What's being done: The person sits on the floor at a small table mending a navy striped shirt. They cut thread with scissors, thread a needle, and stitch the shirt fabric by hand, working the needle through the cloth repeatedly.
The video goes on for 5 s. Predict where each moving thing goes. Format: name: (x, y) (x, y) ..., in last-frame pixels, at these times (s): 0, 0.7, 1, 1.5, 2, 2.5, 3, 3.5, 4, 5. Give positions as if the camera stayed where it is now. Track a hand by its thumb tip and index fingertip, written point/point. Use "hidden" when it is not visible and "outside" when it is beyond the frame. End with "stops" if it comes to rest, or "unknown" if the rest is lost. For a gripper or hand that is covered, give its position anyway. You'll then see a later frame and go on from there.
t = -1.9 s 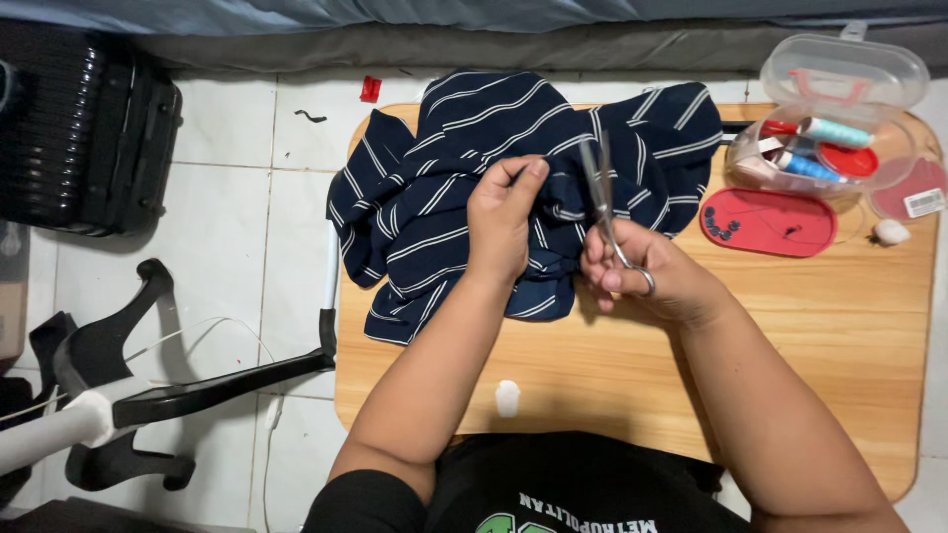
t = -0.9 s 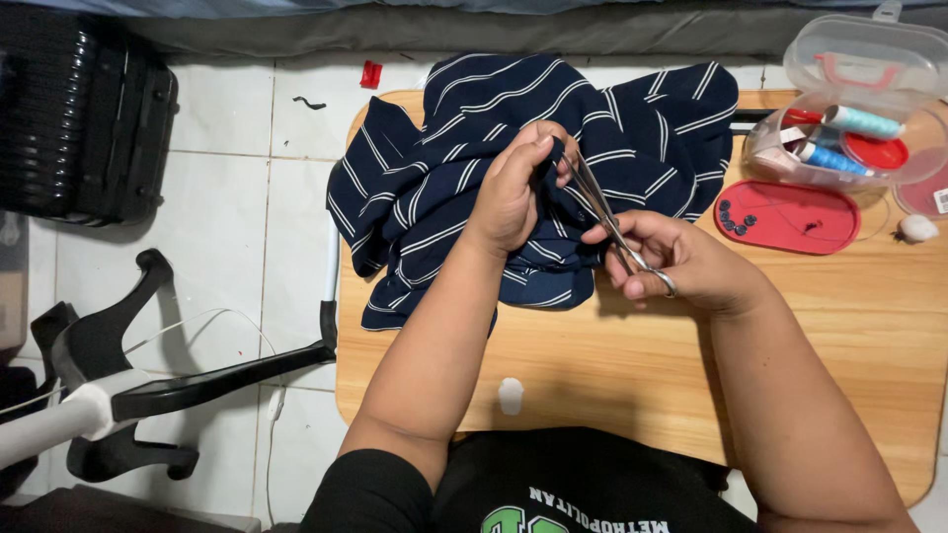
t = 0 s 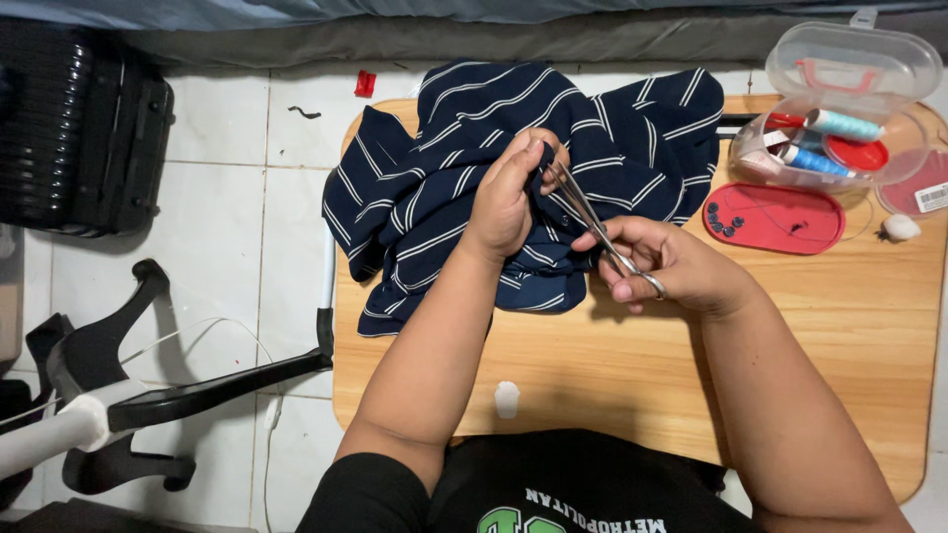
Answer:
silver scissors: (595, 225) (590, 224) (592, 222) (591, 223) (602, 215) (606, 204) (600, 203) (599, 215) (591, 223) (599, 221)
left hand: (536, 142)/(554, 154) (535, 146)/(551, 158) (528, 143)/(546, 155) (534, 147)/(545, 159) (550, 155)/(566, 161) (553, 153)/(551, 139) (560, 178)/(554, 168) (567, 189)/(562, 178) (564, 191)/(561, 183) (567, 201)/(559, 188)
right hand: (619, 292)/(580, 247) (614, 294)/(576, 245) (614, 289)/(576, 240) (611, 293)/(573, 244) (601, 279)/(585, 235) (583, 249)/(604, 208) (594, 240)/(609, 205) (594, 270)/(604, 229) (583, 285)/(576, 260) (591, 272)/(607, 229)

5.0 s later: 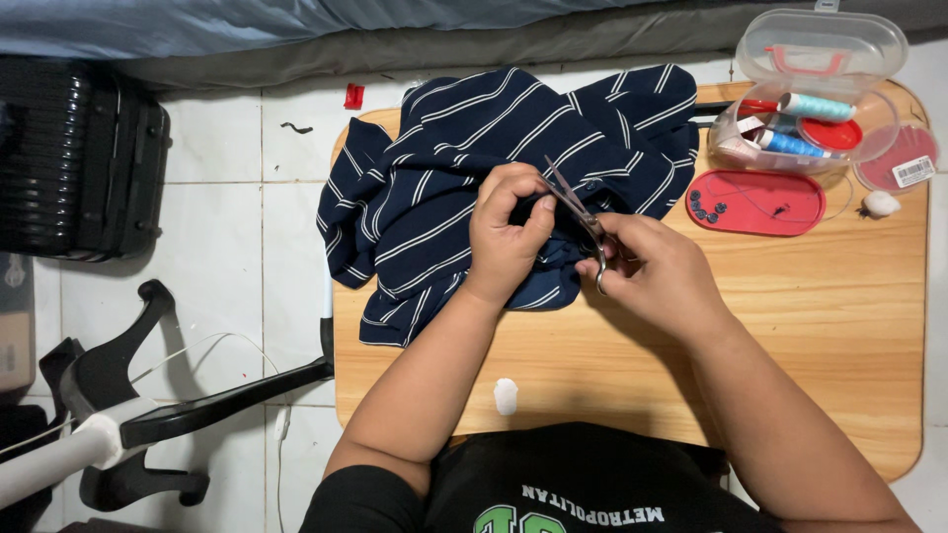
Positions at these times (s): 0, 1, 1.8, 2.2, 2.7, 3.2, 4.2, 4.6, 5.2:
silver scissors: (585, 218) (585, 223) (583, 225) (581, 223) (597, 221) (585, 218) (586, 218) (588, 220) (608, 209)
right hand: (581, 268)/(594, 225) (581, 276)/(591, 237) (576, 284)/(582, 241) (576, 286)/(572, 247) (579, 274)/(586, 236) (578, 265)/(596, 226) (583, 263)/(599, 230) (582, 274)/(596, 233) (581, 249)/(595, 221)

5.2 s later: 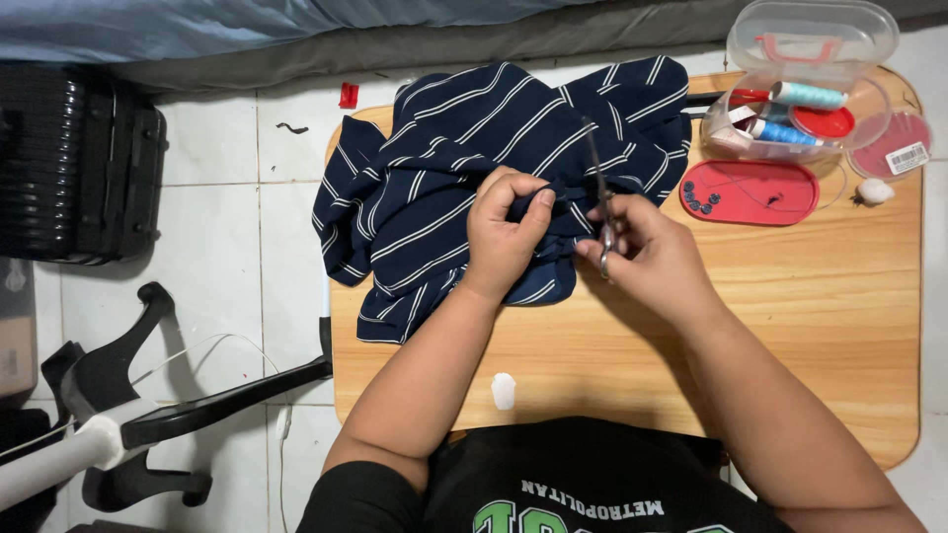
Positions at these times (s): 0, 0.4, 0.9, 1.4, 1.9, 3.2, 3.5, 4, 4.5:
silver scissors: (604, 204) (584, 216) (607, 201) (580, 219) (624, 193) (582, 248) (567, 254) stops
left hand: (552, 193)/(544, 192) (547, 193)/(542, 190) (547, 193)/(539, 191) (549, 194)/(539, 192) (549, 194)/(543, 193) (534, 180)/(535, 178) (551, 191)/(551, 190) (547, 187)/(550, 192) (546, 183)/(547, 193)
right hand: (577, 246)/(592, 217) (573, 262)/(592, 223) (591, 251)/(595, 230) (569, 267)/(588, 225) (602, 245)/(631, 203) (615, 270)/(617, 223) (573, 199)/(578, 185) (571, 180)/(575, 175) (566, 189)/(566, 181)

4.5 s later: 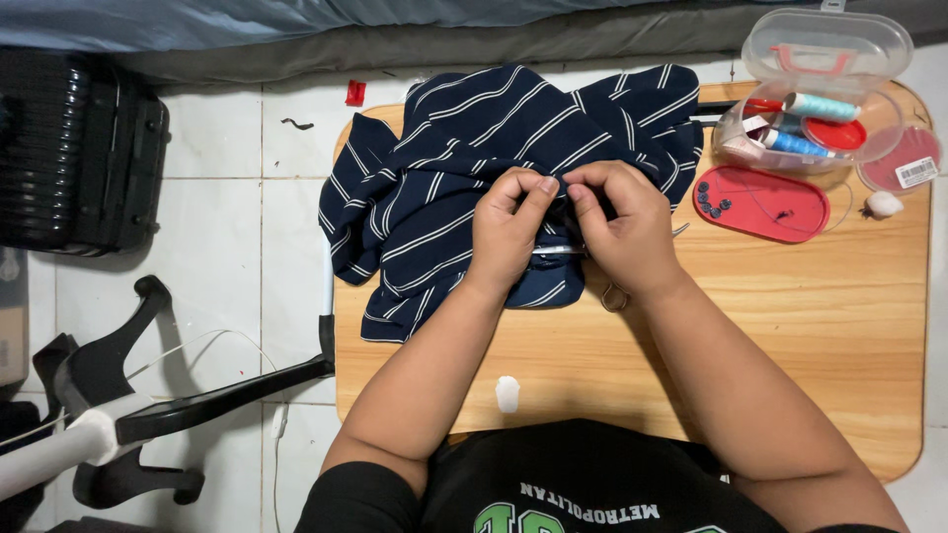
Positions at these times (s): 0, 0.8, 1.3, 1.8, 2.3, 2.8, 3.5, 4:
right hand: (574, 189)/(574, 181) (594, 174)/(594, 184) (575, 192)/(583, 187) (581, 195)/(581, 185) (606, 171)/(614, 168) (577, 189)/(582, 180) (617, 169)/(620, 170) (573, 193)/(570, 179)

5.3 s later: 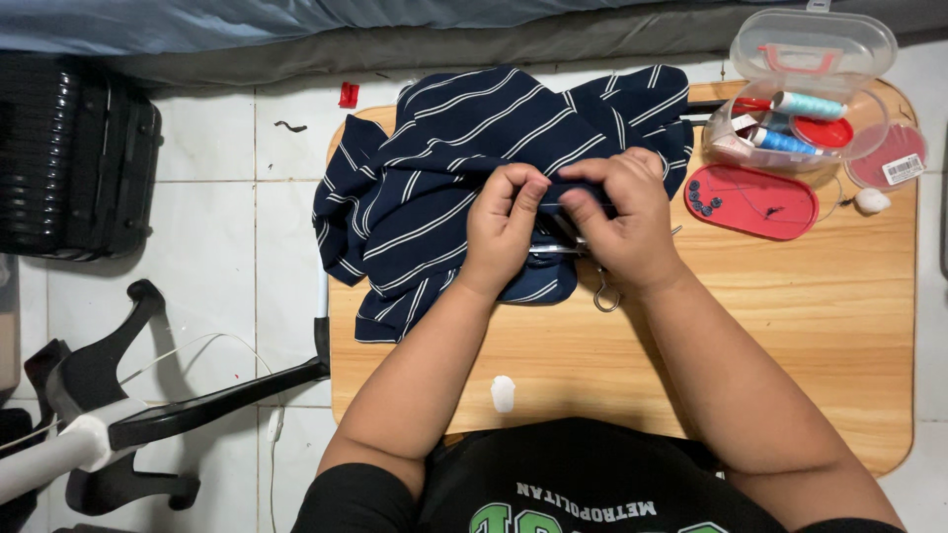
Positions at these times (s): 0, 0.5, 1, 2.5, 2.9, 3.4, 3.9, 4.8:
small dark button: hidden hidden hidden hidden hidden hidden (615, 221) (578, 202)
left hand: (540, 183)/(544, 185) (529, 188)/(549, 178) (548, 201)/(539, 199) (552, 207)/(549, 201) (555, 207)/(552, 200) (557, 204)/(552, 197) (545, 207)/(539, 204) (543, 208)/(545, 204)
right hand: (566, 200)/(572, 180) (587, 184)/(576, 188) (571, 210)/(576, 197) (741, 226)/(747, 220) (716, 212)/(720, 199) (718, 213)/(723, 201) (633, 224)/(628, 202) (594, 199)/(587, 197)

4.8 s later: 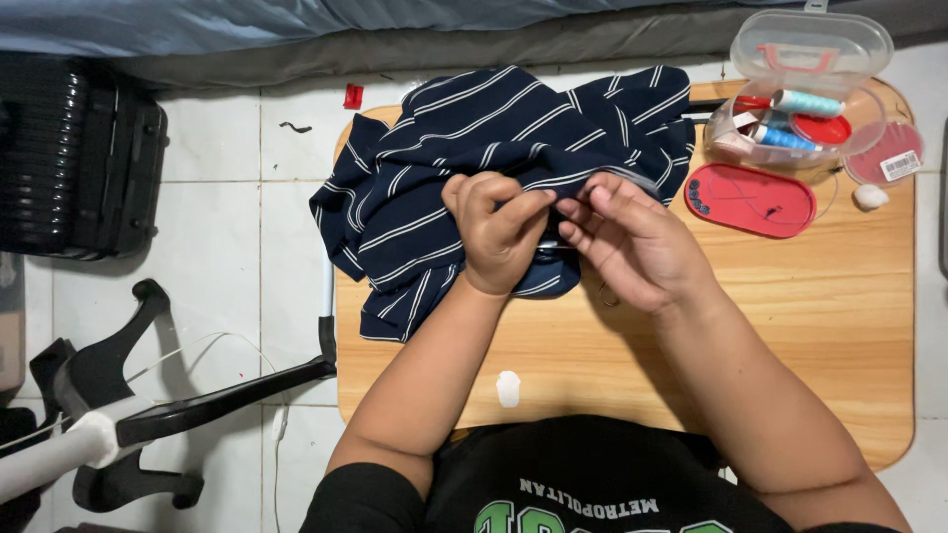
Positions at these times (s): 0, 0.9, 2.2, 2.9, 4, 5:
left hand: (549, 201)/(552, 197) (568, 193)/(571, 173) (552, 185)/(556, 183) (562, 192)/(561, 186) (552, 183)/(552, 181) (556, 178)/(559, 182)
right hand: (600, 193)/(593, 190) (613, 180)/(611, 170) (588, 188)/(582, 182) (583, 187)/(580, 179) (569, 190)/(571, 176) (766, 208)/(758, 197)

